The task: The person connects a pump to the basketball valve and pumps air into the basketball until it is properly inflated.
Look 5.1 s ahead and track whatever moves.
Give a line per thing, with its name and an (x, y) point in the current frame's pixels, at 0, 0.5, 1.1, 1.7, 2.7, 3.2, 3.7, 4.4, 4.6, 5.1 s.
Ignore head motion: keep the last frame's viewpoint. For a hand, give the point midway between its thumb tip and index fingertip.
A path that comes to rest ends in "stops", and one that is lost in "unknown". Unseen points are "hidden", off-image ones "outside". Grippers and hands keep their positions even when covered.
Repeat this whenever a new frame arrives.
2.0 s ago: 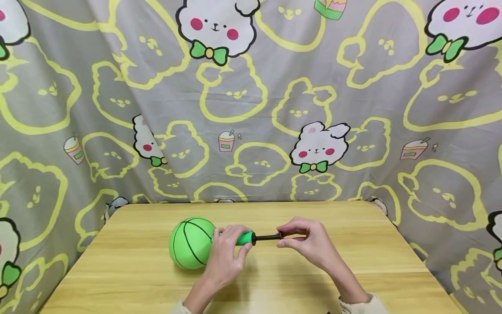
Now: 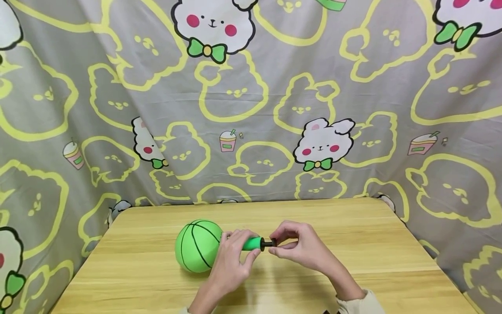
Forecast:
green and black hand pump: (253, 243) (251, 241) (245, 237) (246, 239) (252, 245) (252, 244) (249, 240) (245, 236) stops
left hand: (261, 248) (257, 245) (251, 240) (252, 241) (258, 249) (258, 248) (255, 243) (251, 239) stops
right hand: (271, 248) (284, 245) (300, 236) (286, 239) (268, 247) (269, 246) (282, 243) (300, 236) (297, 235) (287, 236)

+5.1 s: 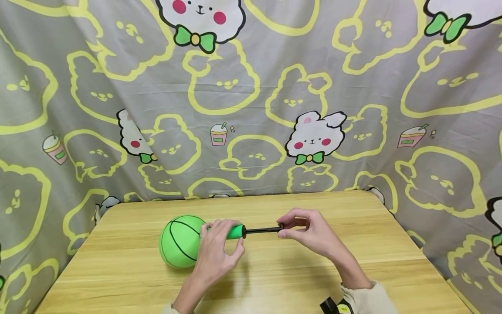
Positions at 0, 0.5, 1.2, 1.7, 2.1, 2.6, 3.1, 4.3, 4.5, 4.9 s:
right hand: (279, 231) (265, 233) (260, 238) (271, 236) (283, 232) (286, 230) (276, 230) (265, 240) (271, 240) (285, 235)

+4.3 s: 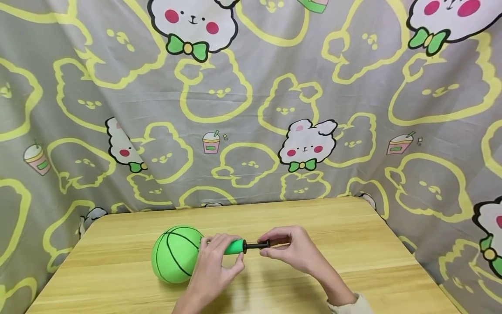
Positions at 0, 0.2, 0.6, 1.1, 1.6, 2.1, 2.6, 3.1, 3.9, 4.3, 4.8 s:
green and black hand pump: (236, 247) (235, 246) (230, 242) (230, 242) (231, 243) (234, 244) (238, 247) (240, 249) (232, 244) (230, 242) (227, 240)
left hand: (243, 251) (242, 251) (237, 247) (236, 246) (237, 246) (241, 248) (244, 251) (246, 253) (238, 248) (236, 244) (234, 243)
right hand: (260, 249) (266, 248) (280, 243) (281, 241) (273, 242) (262, 246) (250, 249) (252, 251) (277, 243) (282, 238) (278, 239)

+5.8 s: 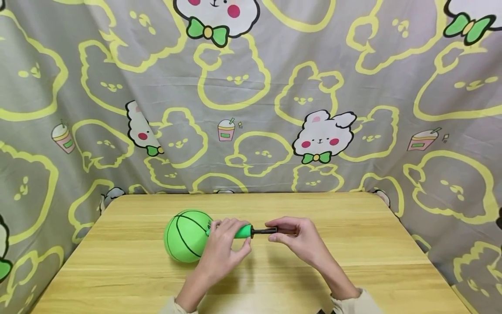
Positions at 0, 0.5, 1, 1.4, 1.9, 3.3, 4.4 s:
right hand: (269, 233) (261, 237) (272, 237) (286, 231) (291, 229) (268, 236) (270, 239)

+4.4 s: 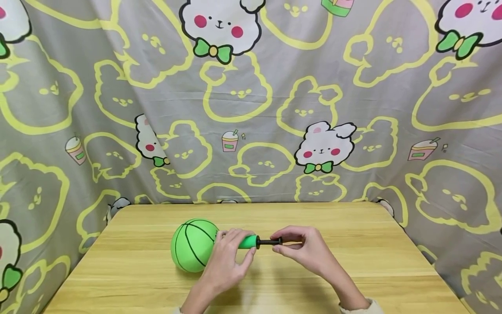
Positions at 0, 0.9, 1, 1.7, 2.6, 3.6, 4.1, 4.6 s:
green and black hand pump: (249, 242) (246, 239) (245, 238) (245, 239) (249, 243) (246, 238) (240, 234) (240, 234)
left hand: (256, 245) (252, 243) (252, 242) (252, 242) (256, 246) (253, 242) (247, 237) (247, 237)
right hand: (273, 246) (297, 238) (298, 237) (285, 239) (266, 244) (277, 242) (289, 236) (296, 234)

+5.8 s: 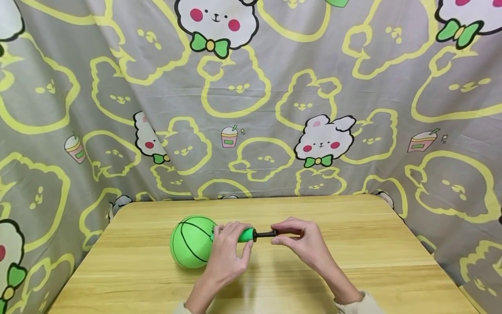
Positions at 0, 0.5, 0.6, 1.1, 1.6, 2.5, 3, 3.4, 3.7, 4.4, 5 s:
right hand: (273, 235) (265, 240) (266, 241) (278, 241) (292, 234) (289, 231) (281, 235) (274, 237) (268, 240) (277, 239) (295, 233)

